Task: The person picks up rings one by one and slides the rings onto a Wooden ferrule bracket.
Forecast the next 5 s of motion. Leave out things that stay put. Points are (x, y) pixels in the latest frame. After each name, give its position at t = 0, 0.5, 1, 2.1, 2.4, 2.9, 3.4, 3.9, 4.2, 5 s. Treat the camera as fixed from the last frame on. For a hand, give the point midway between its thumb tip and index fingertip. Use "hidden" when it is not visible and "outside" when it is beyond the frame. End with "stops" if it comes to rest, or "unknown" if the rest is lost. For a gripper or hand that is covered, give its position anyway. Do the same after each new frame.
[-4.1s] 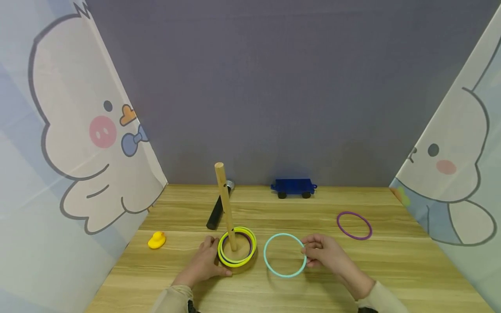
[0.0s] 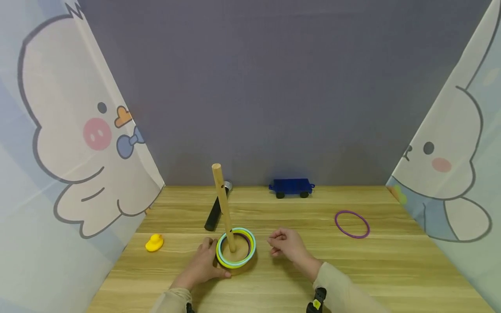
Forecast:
purple plastic ring: (352, 224) (352, 224) (352, 224) (324, 260) (319, 268) (310, 271) (301, 269) (292, 261) (288, 255) (273, 230)
right hand: (268, 244) (314, 246) (350, 239) (341, 262) (338, 269) (326, 271) (316, 266) (307, 257) (303, 248) (290, 222)

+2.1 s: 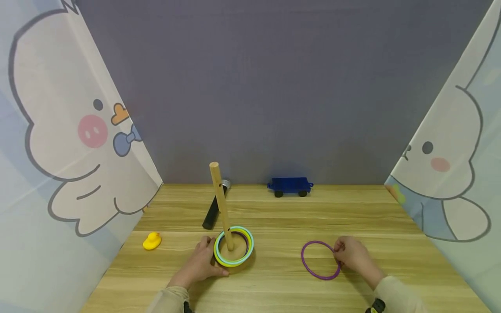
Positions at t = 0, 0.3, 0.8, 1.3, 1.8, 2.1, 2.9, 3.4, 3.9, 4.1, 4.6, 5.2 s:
purple plastic ring: (322, 260) (317, 267) (308, 270) (299, 269) (289, 261) (286, 255) (270, 230) (260, 207) (238, 180) (230, 175) (231, 191) (237, 223)
right hand: (339, 261) (335, 268) (324, 270) (314, 265) (305, 256) (301, 248) (288, 222) (278, 196) (259, 171) (251, 166) (249, 184) (252, 217)

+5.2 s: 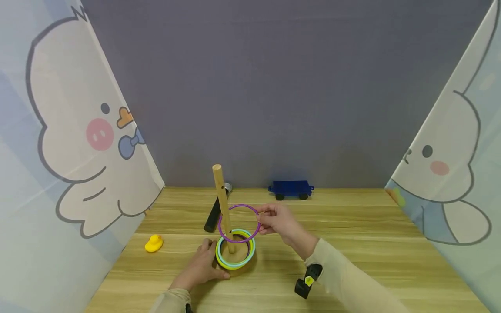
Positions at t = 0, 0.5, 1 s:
purple plastic ring: (240, 223) (236, 244) (236, 246)
right hand: (254, 219) (249, 238) (249, 241)

